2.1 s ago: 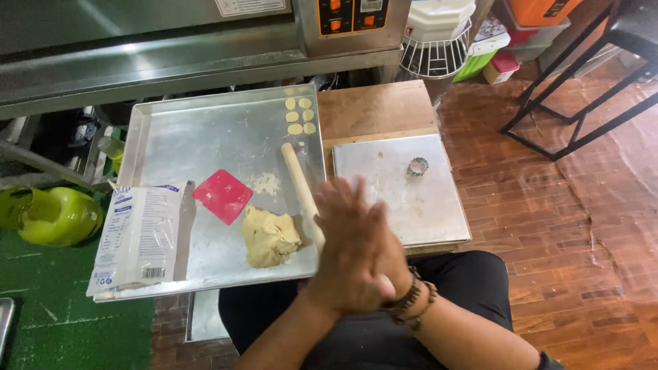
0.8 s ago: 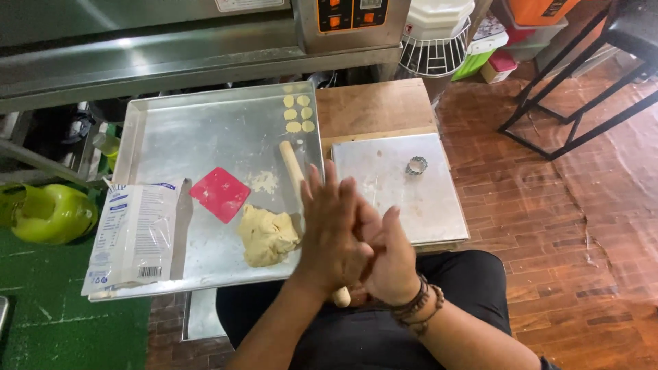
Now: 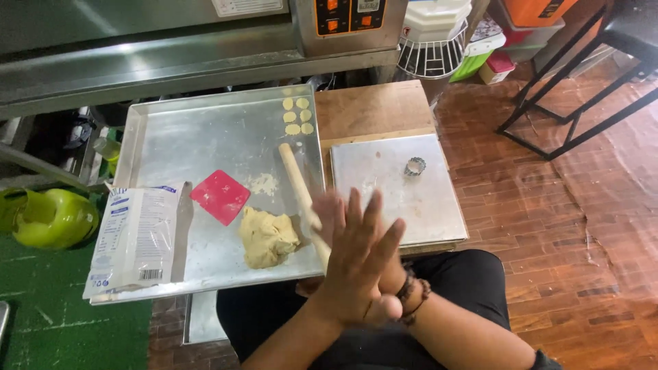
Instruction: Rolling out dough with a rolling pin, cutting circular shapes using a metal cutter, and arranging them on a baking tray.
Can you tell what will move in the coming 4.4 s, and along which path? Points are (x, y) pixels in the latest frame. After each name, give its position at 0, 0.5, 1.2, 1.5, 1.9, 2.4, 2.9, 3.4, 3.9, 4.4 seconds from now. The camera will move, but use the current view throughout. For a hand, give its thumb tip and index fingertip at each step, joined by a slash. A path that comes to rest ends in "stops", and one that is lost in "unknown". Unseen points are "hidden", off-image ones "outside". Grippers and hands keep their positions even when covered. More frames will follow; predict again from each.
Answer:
left hand: (359, 254)/(346, 179) (366, 275)/(359, 191) (373, 260)/(359, 188) (369, 268)/(360, 191) (376, 268)/(367, 189) (397, 309)/(400, 218) (368, 258)/(357, 182) (386, 285)/(385, 201) (374, 269)/(365, 188) (394, 296)/(392, 208)
right hand: (401, 299)/(388, 211) (371, 250)/(340, 210) (377, 218)/(329, 213) (373, 250)/(337, 216) (381, 215)/(330, 205) (373, 249)/(336, 212) (376, 221)/(331, 220) (377, 250)/(352, 197) (368, 254)/(338, 229) (382, 216)/(353, 200)

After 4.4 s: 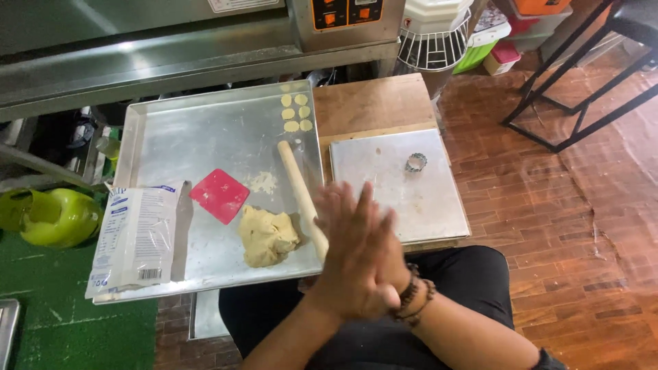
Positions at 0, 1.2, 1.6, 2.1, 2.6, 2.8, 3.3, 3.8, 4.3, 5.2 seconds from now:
left hand: (386, 301)/(384, 211) (370, 276)/(364, 196) (374, 278)/(367, 195) (390, 285)/(385, 207) (372, 256)/(356, 191) (382, 277)/(374, 202) (377, 271)/(365, 194) (392, 304)/(394, 221) (374, 272)/(363, 195) (385, 305)/(388, 215)
right hand: (377, 217)/(349, 201) (372, 247)/(337, 213) (377, 219)/(332, 222) (397, 207)/(345, 183) (379, 208)/(327, 194) (377, 215)/(331, 211) (377, 240)/(349, 207) (381, 243)/(335, 205) (359, 240)/(350, 211) (356, 245)/(343, 198)

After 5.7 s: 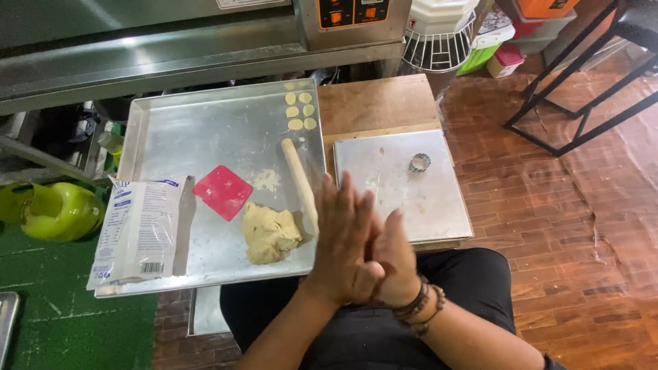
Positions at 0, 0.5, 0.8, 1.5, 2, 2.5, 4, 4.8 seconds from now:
left hand: (381, 280)/(375, 200) (390, 305)/(393, 220) (392, 322)/(397, 219) (395, 310)/(395, 217) (367, 272)/(358, 194) (388, 296)/(388, 209) (388, 283)/(385, 202) (351, 232)/(335, 171)
right hand: (389, 216)/(337, 199) (387, 224)/(349, 217) (387, 212)/(339, 191) (384, 239)/(347, 192) (362, 233)/(337, 202) (386, 203)/(334, 186) (365, 238)/(345, 192) (344, 230)/(324, 221)

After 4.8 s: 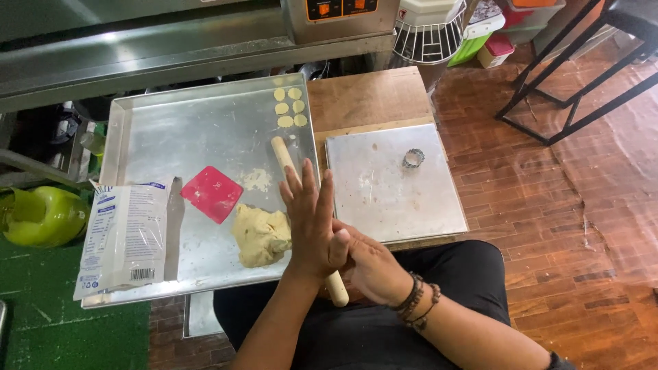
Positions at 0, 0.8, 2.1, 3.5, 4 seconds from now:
wooden rolling pin: (307, 218) (308, 219) (425, 196) (424, 178) (423, 173)
left hand: (347, 234)/(329, 170) (334, 236)/(304, 235) (366, 207)/(362, 200) (381, 164)/(372, 142) (381, 150)/(372, 130)
right hand: (340, 230)/(319, 221) (383, 192)/(382, 178) (429, 204)/(421, 186) (414, 172)/(422, 150) (413, 161)/(421, 140)

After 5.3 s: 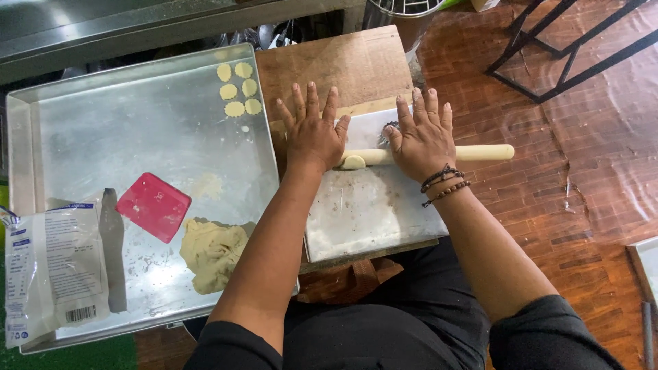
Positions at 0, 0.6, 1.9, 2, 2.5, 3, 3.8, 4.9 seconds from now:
wooden rolling pin: (401, 156) (402, 168) (403, 197) (403, 200) (402, 191) (401, 175) (400, 156) (400, 177)
small piece of dough: (354, 162) (355, 177) (353, 185) (353, 186) (354, 183) stops
left hand: (349, 118)/(333, 90) (353, 144)/(339, 119) (364, 216)/(340, 173) (364, 222)/(341, 177) (358, 200)/(340, 163) (352, 162)/(347, 135) (350, 125)/(338, 100) (356, 171)/(342, 138)
right hand: (386, 128)/(400, 100) (390, 151)/(400, 124) (390, 208)/(406, 173) (390, 213)/(407, 178) (389, 197)/(404, 162) (388, 166)/(403, 135) (386, 129)/(398, 102) (388, 170)/(403, 139)

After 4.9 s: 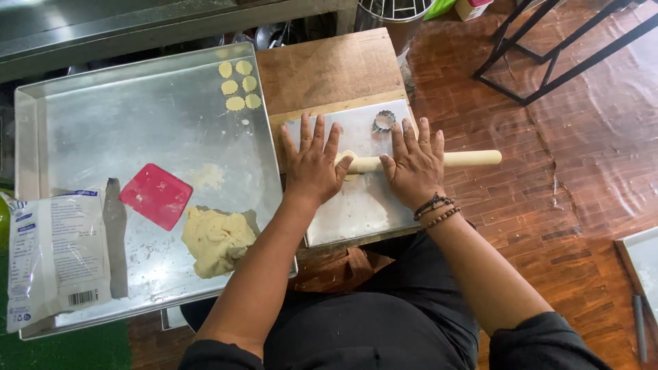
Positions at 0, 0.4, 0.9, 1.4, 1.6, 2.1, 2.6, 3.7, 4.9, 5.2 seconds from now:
wooden rolling pin: (393, 162) (393, 172) (394, 179) (392, 162) (391, 155) (391, 144) (392, 154) (394, 182) (390, 143) (389, 142)
left hand: (351, 155)/(337, 126) (355, 182)/(337, 145) (356, 200)/(338, 159) (347, 154)/(343, 129) (345, 139)/(340, 117) (343, 117)/(332, 96) (346, 139)/(337, 113) (352, 202)/(337, 164) (342, 114)/(330, 94) (341, 111)/(328, 90)
right hand: (382, 156)/(395, 127) (382, 177)/(397, 144) (382, 192)/(398, 158) (381, 154)/(395, 126) (379, 139)/(392, 113) (377, 118)/(388, 94) (380, 138)/(393, 113) (384, 196)/(396, 162) (374, 115)/(387, 93) (373, 113)/(386, 90)

